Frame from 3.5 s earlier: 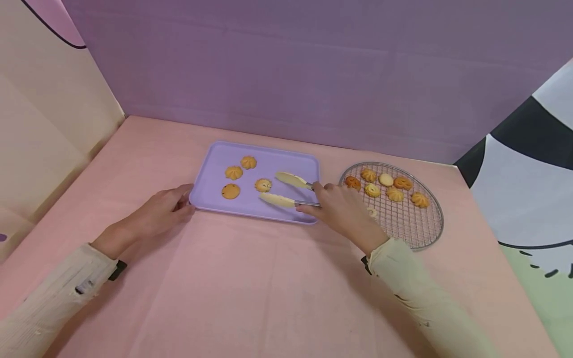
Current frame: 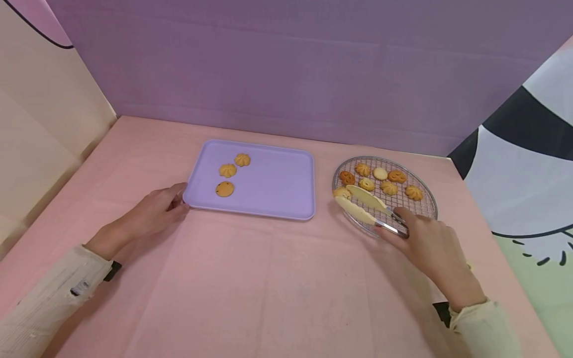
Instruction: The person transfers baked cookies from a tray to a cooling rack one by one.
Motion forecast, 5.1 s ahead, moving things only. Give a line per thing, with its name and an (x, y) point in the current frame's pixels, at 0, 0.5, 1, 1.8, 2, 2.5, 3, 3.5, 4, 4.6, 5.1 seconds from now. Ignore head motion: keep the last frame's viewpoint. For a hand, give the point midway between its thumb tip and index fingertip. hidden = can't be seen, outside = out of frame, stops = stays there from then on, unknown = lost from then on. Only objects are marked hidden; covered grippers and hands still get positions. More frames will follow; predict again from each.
cream-tipped metal tongs: (377, 223) (380, 220) (380, 220) (375, 220) (368, 220) (337, 225) (306, 214) (279, 209) (256, 202) (252, 202) (244, 199)
right hand: (392, 221) (395, 220) (396, 219) (391, 218) (384, 218) (359, 212) (327, 202) (301, 206) (275, 198) (272, 200) (266, 202)

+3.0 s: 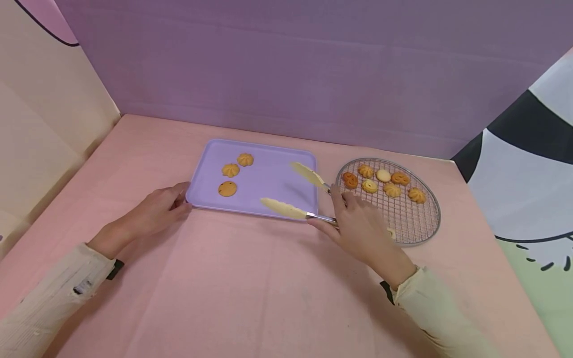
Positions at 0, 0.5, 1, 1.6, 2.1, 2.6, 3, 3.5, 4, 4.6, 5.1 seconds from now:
cream-tipped metal tongs: (309, 215) (281, 209) (259, 202) (255, 202) (246, 199) (256, 201) (269, 204) (283, 207) (298, 210) (325, 218) (351, 227)
flat golden chocolate-chip cookie: (227, 189) (227, 189) (227, 189) (224, 186) (223, 186) (229, 186) (239, 187) (253, 188) (266, 188) (292, 193) (320, 200)
right hand: (330, 204) (303, 207) (278, 198) (274, 201) (268, 202) (273, 197) (285, 199) (300, 203) (314, 206) (338, 213) (363, 221)

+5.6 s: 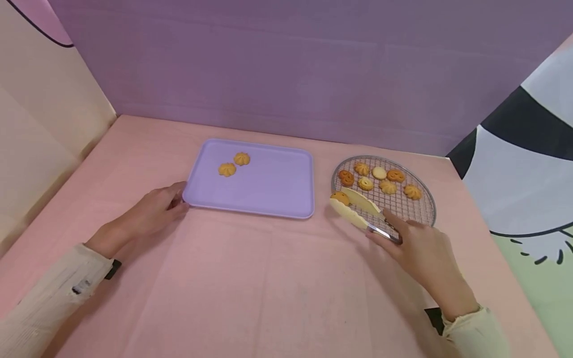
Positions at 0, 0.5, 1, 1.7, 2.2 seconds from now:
cream-tipped metal tongs: (370, 227) (392, 223) (399, 224) (398, 224) (369, 228)
flat golden chocolate-chip cookie: (340, 199) (366, 196) (373, 199) stops
right hand: (384, 223) (407, 221) (412, 223) (413, 221) (393, 215)

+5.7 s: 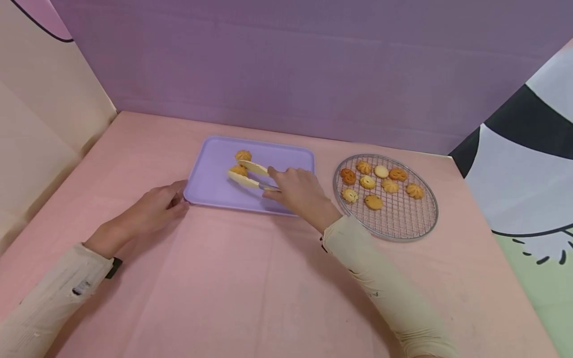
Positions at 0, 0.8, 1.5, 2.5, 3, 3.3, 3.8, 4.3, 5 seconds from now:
cream-tipped metal tongs: (261, 186) (295, 201) (331, 216) (394, 222) (412, 228) (418, 228) (417, 230) (417, 231) (412, 222)
golden swirl cookie: (238, 172) (268, 181) (301, 190) (365, 190) (385, 198) (394, 201) (396, 206) stops
right hand: (277, 183) (310, 197) (345, 210) (408, 222) (425, 226) (430, 227) (428, 230) (429, 229) (425, 221)

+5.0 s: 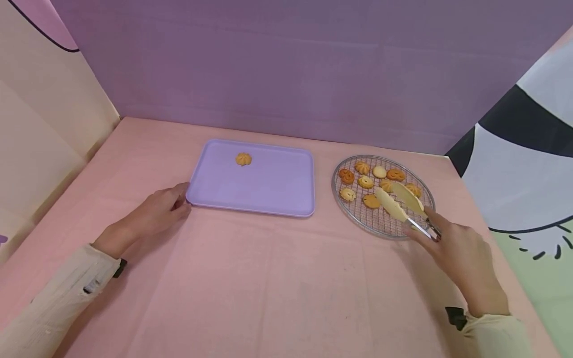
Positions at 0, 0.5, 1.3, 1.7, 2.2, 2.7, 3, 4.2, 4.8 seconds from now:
cream-tipped metal tongs: (408, 220) (369, 230) (319, 230) (302, 214) (283, 203) (270, 192) (264, 184) (261, 169) (262, 170)
right hand: (422, 219) (390, 220) (339, 216) (323, 203) (305, 194) (291, 183) (285, 179) (282, 174) (280, 169)

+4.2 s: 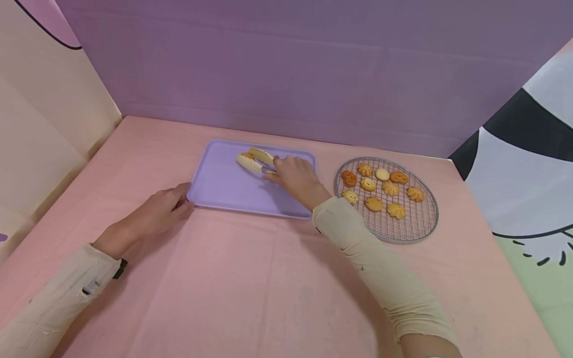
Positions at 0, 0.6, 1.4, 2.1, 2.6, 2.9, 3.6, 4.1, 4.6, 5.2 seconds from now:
cream-tipped metal tongs: (263, 170) (264, 171) (287, 172) (302, 189) (320, 204) (332, 211) (367, 228) (398, 233) (429, 236) (443, 239)
golden swirl cookie: (247, 156) (248, 157) (264, 153) (276, 166) (292, 180) (301, 186) (337, 198) (370, 200) (401, 203) (420, 209)
right hand: (284, 175) (282, 170) (304, 171) (318, 184) (336, 200) (347, 206) (382, 224) (413, 232) (442, 235) (457, 240)

